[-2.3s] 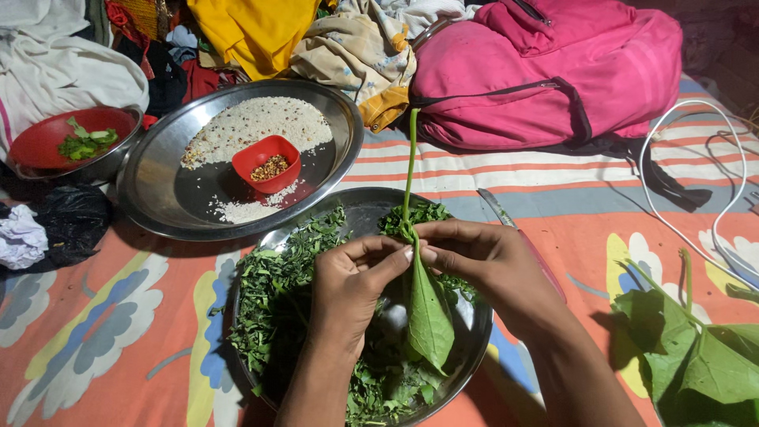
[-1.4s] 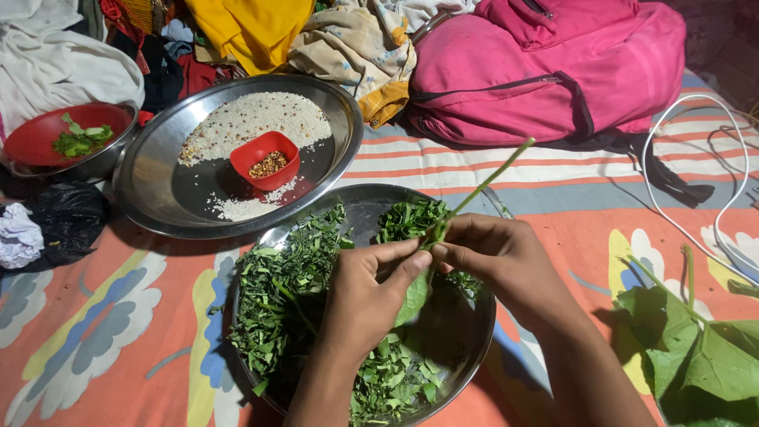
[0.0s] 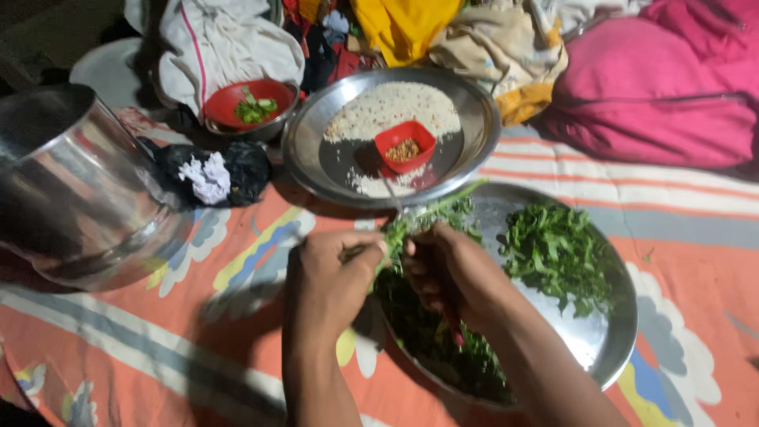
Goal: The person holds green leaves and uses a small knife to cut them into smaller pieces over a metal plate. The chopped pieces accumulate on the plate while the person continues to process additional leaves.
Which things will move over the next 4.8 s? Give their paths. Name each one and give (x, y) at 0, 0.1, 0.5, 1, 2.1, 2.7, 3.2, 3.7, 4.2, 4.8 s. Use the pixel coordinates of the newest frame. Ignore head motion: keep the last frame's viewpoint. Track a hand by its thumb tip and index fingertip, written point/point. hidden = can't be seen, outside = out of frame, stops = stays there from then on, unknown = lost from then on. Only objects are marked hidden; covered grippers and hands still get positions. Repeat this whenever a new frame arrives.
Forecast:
large green leaf: (389, 244) (389, 240) (379, 245) (379, 263) (305, 223) (383, 212) (498, 245) (496, 239) (491, 245) (480, 239)
small red-handled knife: (425, 255) (418, 245) (424, 253) (432, 237) (410, 270) (508, 190) (565, 214) (562, 220) (538, 227) (524, 221)
left hand: (381, 249)/(384, 244) (383, 252)/(384, 246) (386, 252)/(382, 240) (373, 252)/(390, 235) (284, 198)/(300, 182) (374, 188)/(384, 177) (508, 232)/(509, 223) (513, 224)/(513, 222) (505, 235)/(504, 228) (500, 230)/(497, 221)
right hand: (420, 237)/(416, 257) (422, 233)/(415, 255) (413, 217)/(430, 259) (446, 209)/(456, 252) (432, 226)/(408, 257) (518, 178)/(498, 204) (566, 215)/(556, 238) (555, 218)/(559, 244) (535, 211)/(531, 246) (524, 214)/(528, 252)

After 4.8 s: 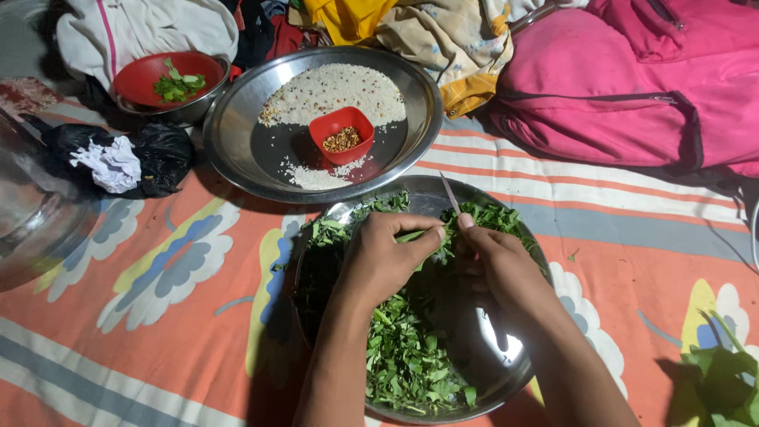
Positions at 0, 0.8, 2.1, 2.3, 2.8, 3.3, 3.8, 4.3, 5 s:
small red-handled knife: (463, 228) (466, 239) (461, 237) (459, 239) (464, 250) (471, 254) (456, 243) (465, 245) (460, 235)
right hand: (465, 217)/(468, 257) (470, 218)/(467, 262) (460, 222)/(462, 264) (460, 224)/(459, 263) (463, 225)/(471, 259) (477, 213)/(469, 259) (457, 225)/(458, 264) (469, 212)/(462, 261) (463, 216)/(484, 265)

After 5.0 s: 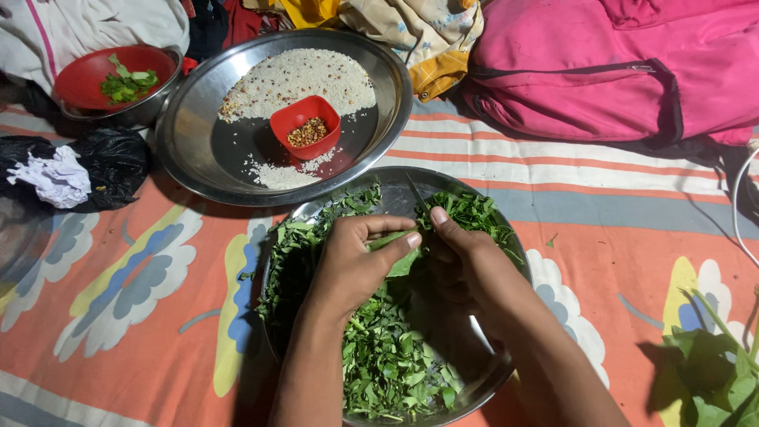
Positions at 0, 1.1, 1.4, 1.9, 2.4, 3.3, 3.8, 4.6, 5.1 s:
large green leaf: (397, 250) (402, 243) (407, 245) (403, 244) (397, 234) (402, 236) (400, 230) (402, 226) (394, 234)
small red-handled knife: (436, 229) (435, 228) (446, 238) (434, 227) (441, 216) (456, 214) (459, 219) (440, 215) (436, 217)
left hand: (417, 241)/(416, 224) (425, 238)/(424, 227) (422, 238)/(420, 225) (422, 235)/(423, 222) (419, 231)/(419, 220) (420, 223)/(419, 211) (414, 232)/(424, 215) (413, 235)/(423, 206) (418, 235)/(426, 212)
right hand: (438, 209)/(462, 259) (435, 207)/(414, 247) (452, 206)/(441, 254) (442, 214)/(441, 263) (431, 224)/(465, 261) (433, 231)/(442, 232) (430, 230)/(436, 234) (435, 217)/(431, 233) (431, 220)/(452, 237)

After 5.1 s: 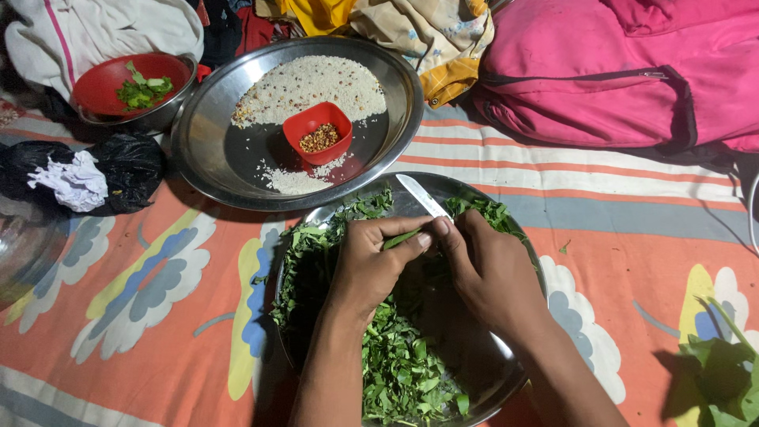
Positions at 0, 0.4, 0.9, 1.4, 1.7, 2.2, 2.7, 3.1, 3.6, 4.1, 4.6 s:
large green leaf: (403, 238) (415, 236) (410, 236) (414, 241) (416, 237) (410, 236) (415, 237) (417, 236) (406, 230) (417, 230) (422, 233)
small red-handled knife: (446, 222) (448, 220) (443, 221) (440, 225) (440, 221) (441, 221) (443, 219) (434, 224) (470, 216) (481, 221) (482, 227)
left hand: (427, 239)/(436, 216) (431, 240)/(436, 220) (432, 236)/(431, 219) (434, 240)/(433, 223) (433, 236)/(431, 220) (429, 234)/(432, 215) (434, 236)/(435, 216) (429, 238)/(430, 220) (417, 227)/(417, 212) (424, 231)/(427, 216) (427, 231)/(436, 220)
right hand: (441, 224)/(462, 242) (456, 209)/(442, 251) (444, 218)/(461, 254) (446, 221)/(433, 251) (446, 214)/(441, 252) (439, 222)/(448, 253) (444, 220)/(457, 254) (442, 220)/(434, 255) (456, 243)/(481, 219) (455, 236)/(464, 247) (447, 235)/(442, 235)

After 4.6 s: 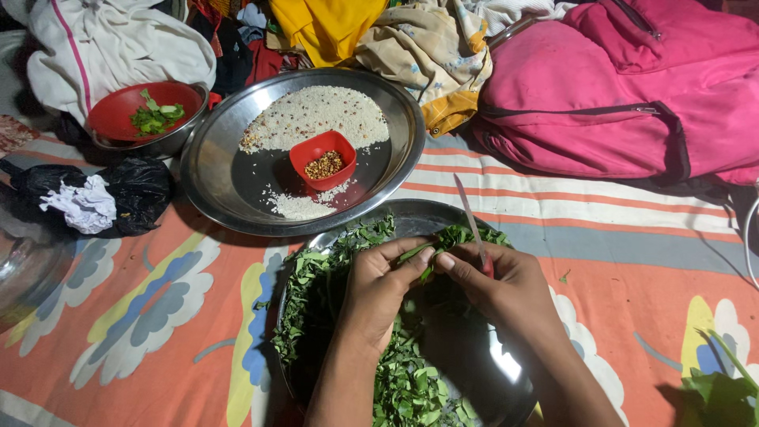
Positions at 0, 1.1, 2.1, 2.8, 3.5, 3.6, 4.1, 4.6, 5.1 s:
large green leaf: (423, 256) (435, 243) (428, 250) (434, 246) (428, 242) (428, 243) (426, 240) (414, 241) (438, 246)
small red-handled knife: (483, 251) (459, 248) (442, 247) (452, 242) (444, 240) (443, 241) (460, 229) (495, 226) (475, 257)
left hand: (428, 255)/(437, 244) (426, 250)/(433, 236) (426, 261)/(438, 247) (429, 256)/(430, 241) (430, 252)/(437, 238) (431, 251)/(438, 239) (423, 247)/(425, 235) (421, 244)/(423, 232) (424, 251)/(432, 249)
right hand: (448, 259)/(443, 258) (464, 242)/(452, 259) (442, 251)/(456, 276) (454, 238)/(461, 281) (449, 242)/(459, 272) (448, 241)/(451, 270) (465, 237)/(481, 270) (462, 246)/(499, 241) (447, 265)/(446, 258)

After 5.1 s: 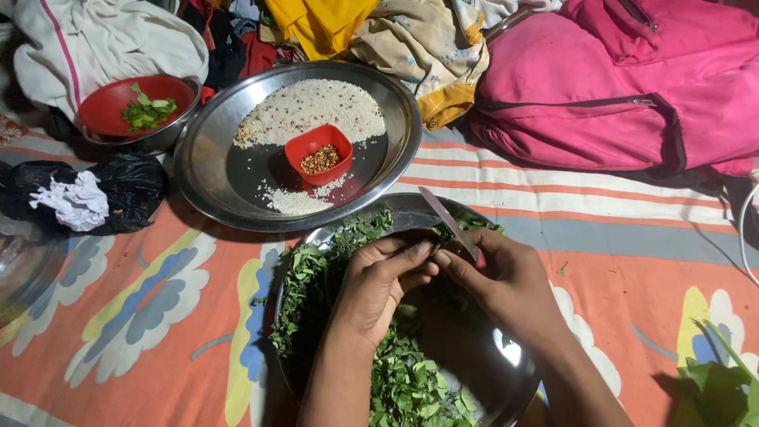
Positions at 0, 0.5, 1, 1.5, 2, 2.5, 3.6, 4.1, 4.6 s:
small red-handled knife: (473, 251) (475, 246) (475, 242) (478, 242) (479, 242) (461, 246) (457, 244) (446, 247) (447, 243)
left hand: (422, 245)/(431, 244) (428, 245)/(437, 240) (431, 247)/(439, 236) (431, 251)/(437, 238) (433, 257)/(444, 244) (429, 245)/(435, 233) stops
right hand: (445, 260)/(445, 253) (446, 252)/(449, 241) (450, 250)/(451, 244) (451, 251)/(448, 244) (448, 251)/(455, 246) (460, 232)/(450, 251) (460, 227)/(456, 263) (453, 237)/(439, 272) (454, 234)/(433, 267)

